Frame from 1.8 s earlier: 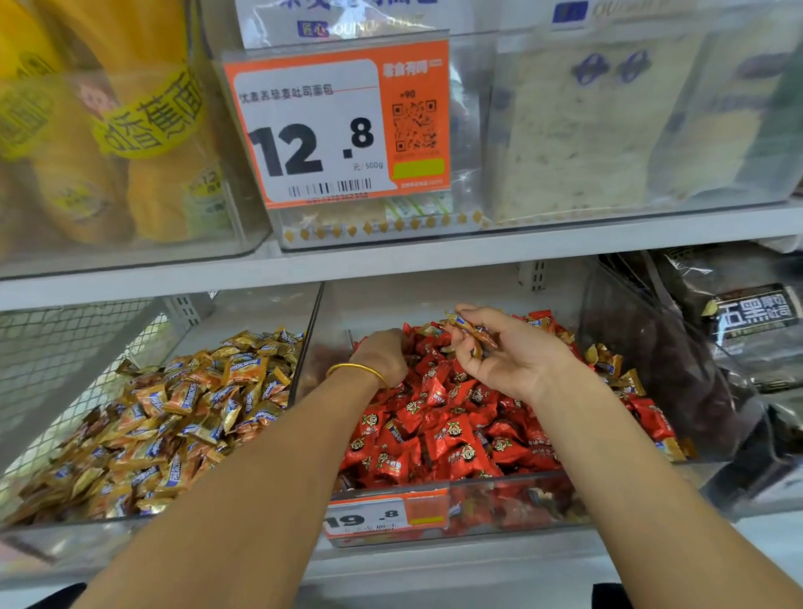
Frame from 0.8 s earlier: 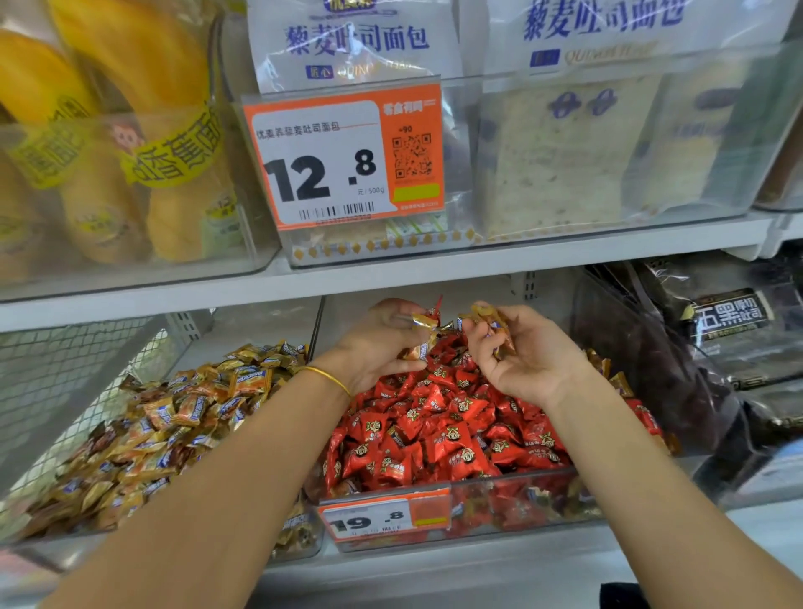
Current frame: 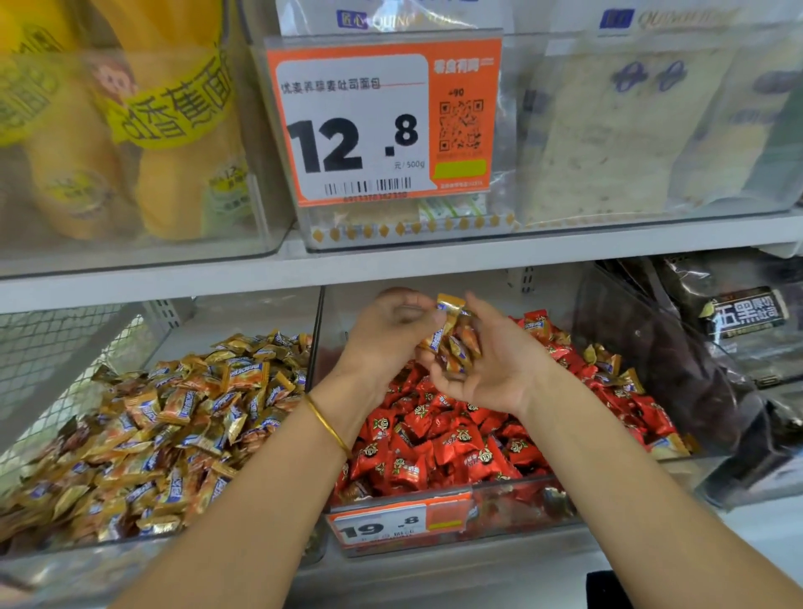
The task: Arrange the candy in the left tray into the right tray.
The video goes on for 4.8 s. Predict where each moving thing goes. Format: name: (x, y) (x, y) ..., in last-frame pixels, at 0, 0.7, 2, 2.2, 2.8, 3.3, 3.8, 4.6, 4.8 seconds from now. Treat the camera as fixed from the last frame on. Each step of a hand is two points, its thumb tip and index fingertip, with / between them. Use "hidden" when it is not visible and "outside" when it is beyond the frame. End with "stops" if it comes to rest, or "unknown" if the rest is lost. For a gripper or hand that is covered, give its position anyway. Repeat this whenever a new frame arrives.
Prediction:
handful of gold-wrapped candies: (459, 342) (505, 332) (531, 332) (518, 332) (533, 327) (544, 328) (545, 328) (525, 331) (497, 345)
small bunch of gold-wrapped candies: hidden hidden hidden hidden hidden hidden hidden (436, 315) (413, 330)
left hand: (445, 315)/(440, 308) (410, 329)/(422, 297) (364, 349)/(370, 319) (372, 333)/(377, 310) (416, 327)/(430, 316) (423, 310)/(417, 302) (456, 323)/(449, 310) (431, 293)/(434, 301) (419, 300)/(419, 306)
right hand: (453, 292)/(419, 318) (478, 302)/(473, 299) (508, 296)/(504, 303) (494, 300)/(488, 304) (511, 293)/(506, 297) (520, 293)/(514, 296) (522, 292)/(515, 295) (501, 299)/(495, 303) (466, 310)/(459, 315)

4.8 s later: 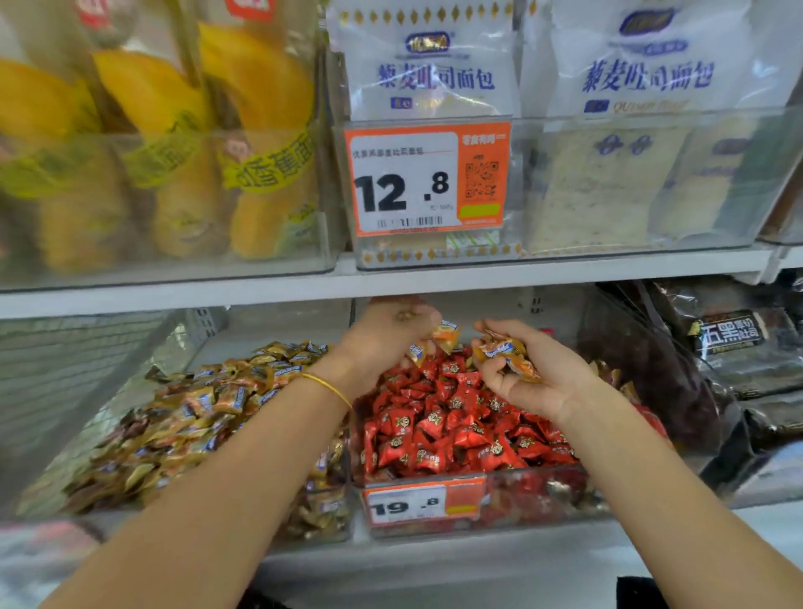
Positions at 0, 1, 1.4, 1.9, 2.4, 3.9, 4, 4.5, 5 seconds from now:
left hand: (438, 314)/(438, 319) (326, 434)/(334, 376) (298, 384)/(291, 353) (544, 422)/(563, 376) (498, 403)/(484, 394) (491, 355)/(488, 334) (526, 361)/(534, 339) (476, 365)/(491, 369) (461, 392)/(485, 396)
right hand: (479, 323)/(473, 327) (331, 339)/(300, 322) (452, 344)/(428, 331) (629, 376)/(592, 363) (538, 398)/(533, 370) (554, 404)/(533, 367) (548, 399)/(535, 371) (530, 403)/(508, 376) (534, 366)/(530, 360)

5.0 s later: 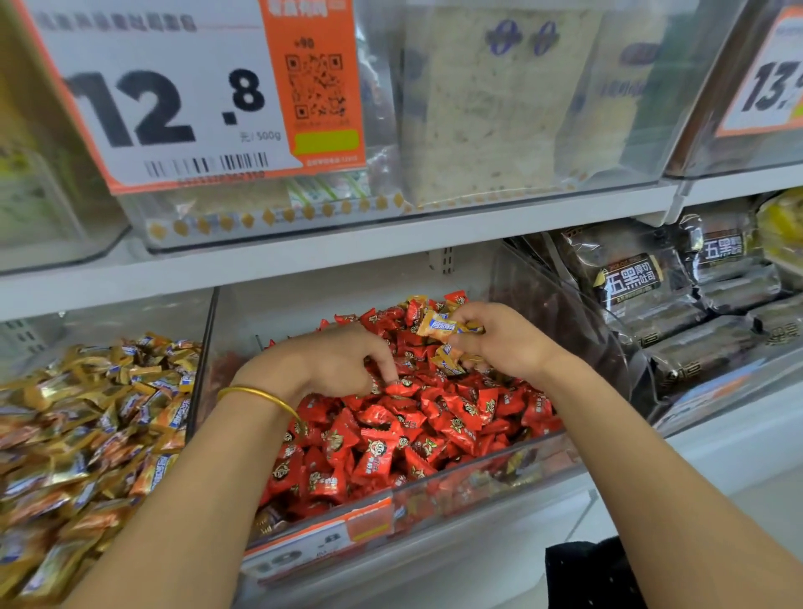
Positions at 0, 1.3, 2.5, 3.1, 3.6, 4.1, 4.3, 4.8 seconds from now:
small bunch of gold-wrapped candies: hidden hidden hidden (404, 309) (427, 336) (428, 319) (427, 316) (222, 349)
handful of gold-wrapped candies: hidden hidden hidden hidden (514, 378) (526, 380) (517, 360) (337, 370)
left hand: (368, 380)/(397, 379) (391, 334)/(384, 329) (414, 362)/(405, 346) (395, 300)/(421, 305) (427, 359)/(432, 332) (444, 324)/(444, 312) (445, 315)/(445, 301) (251, 357)/(258, 348)
right hand: (446, 338)/(442, 332) (440, 369)/(439, 362) (459, 361)/(456, 345) (485, 344)/(475, 356) (499, 392)/(487, 379) (510, 401)/(506, 385) (496, 358)/(499, 349) (298, 341)/(297, 329)

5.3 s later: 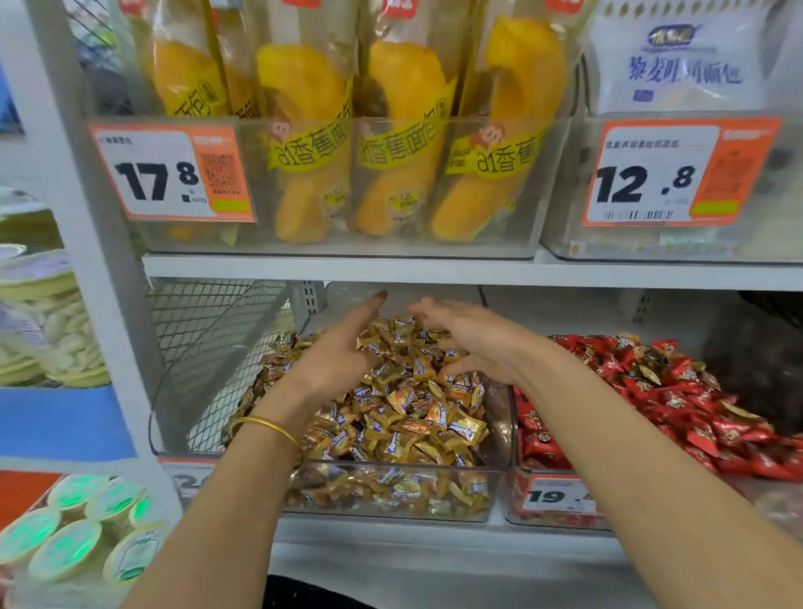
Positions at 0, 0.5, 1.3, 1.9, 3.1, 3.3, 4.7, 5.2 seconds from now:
handful of gold-wrapped candies: hidden hidden (608, 362) (670, 345) (701, 398) (699, 407) (670, 381) (629, 371)
left hand: (376, 360)/(391, 289) (607, 343)/(629, 326) (587, 376)/(573, 347) (603, 344)/(608, 320) (594, 376)/(607, 360) (601, 386)/(605, 369) (582, 345)/(585, 340) (592, 384)/(614, 344)
right hand: (414, 300)/(411, 304) (727, 364)/(686, 347) (609, 378)/(593, 350) (656, 349)/(660, 339) (673, 400)/(666, 396) (687, 422)/(666, 405) (648, 389)/(651, 373) (624, 389)/(602, 349)

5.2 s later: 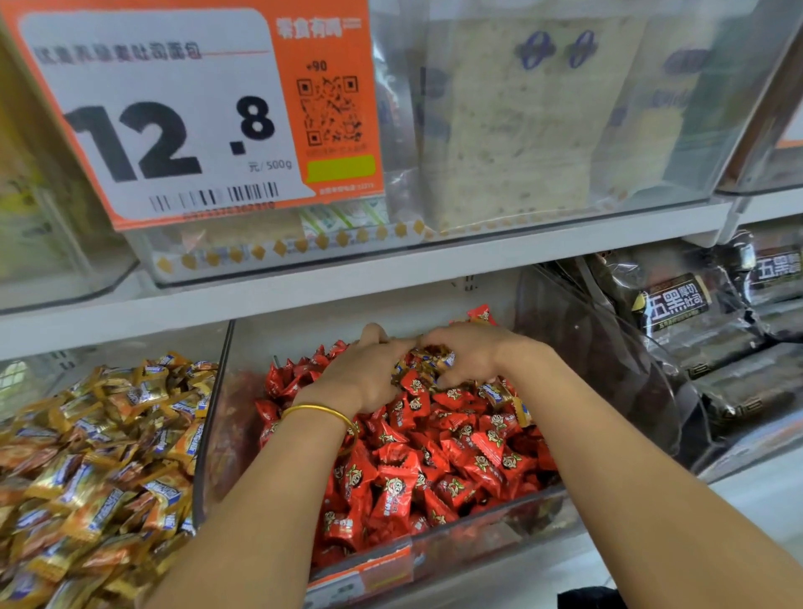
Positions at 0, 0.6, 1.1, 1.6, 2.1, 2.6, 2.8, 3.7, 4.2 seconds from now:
handful of gold-wrapped candies: (439, 359) (432, 355) (480, 355) (492, 357) (488, 355) (469, 374) (476, 370) (497, 370) (488, 361)
handful of gold-wrapped candies: (405, 365) (398, 364) (390, 345) (391, 355) (415, 375) (420, 406) (422, 402) (448, 396) (402, 361)
left hand: (400, 387)/(420, 332) (398, 370)/(415, 351) (405, 346)/(400, 325) (401, 346)/(400, 325) (438, 392)/(433, 363) (433, 431)/(436, 397) (431, 428)/(427, 390) (461, 417)/(450, 395) (428, 369)/(426, 348)
right hand: (434, 383)/(414, 339) (432, 375)/(402, 352) (439, 339)/(432, 322) (462, 340)/(453, 331) (484, 373)/(458, 354) (473, 393)/(443, 373) (471, 387)/(457, 373) (466, 356)/(468, 347) (456, 340)/(463, 349)

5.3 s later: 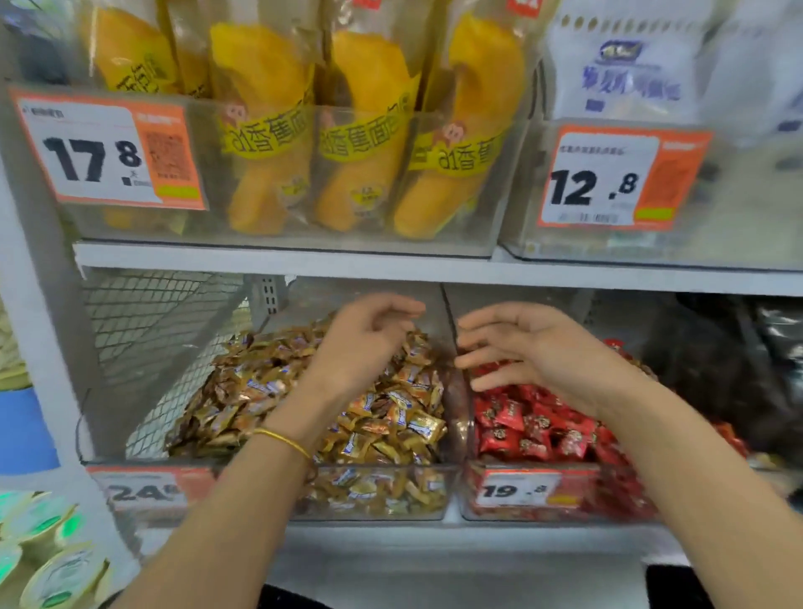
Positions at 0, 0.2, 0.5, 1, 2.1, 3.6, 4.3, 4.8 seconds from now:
handful of gold-wrapped candies: hidden hidden hidden hidden (624, 361) (626, 366) (655, 361) (663, 388)
small bunch of gold-wrapped candies: hidden hidden hidden hidden hidden hidden (551, 358) (571, 331)
left hand: (402, 325)/(428, 306) (541, 341)/(563, 331) (551, 343)/(577, 331) (543, 360)/(570, 355) (543, 367)/(539, 366) (552, 365)/(563, 366) (559, 364)/(562, 359) (565, 324)/(569, 320)
right hand: (480, 333)/(459, 332) (624, 354)/(602, 355) (650, 358)/(628, 358) (598, 379)/(580, 356) (610, 351)/(611, 344) (630, 365)/(633, 368) (641, 345)/(636, 345) (629, 374)/(626, 366)

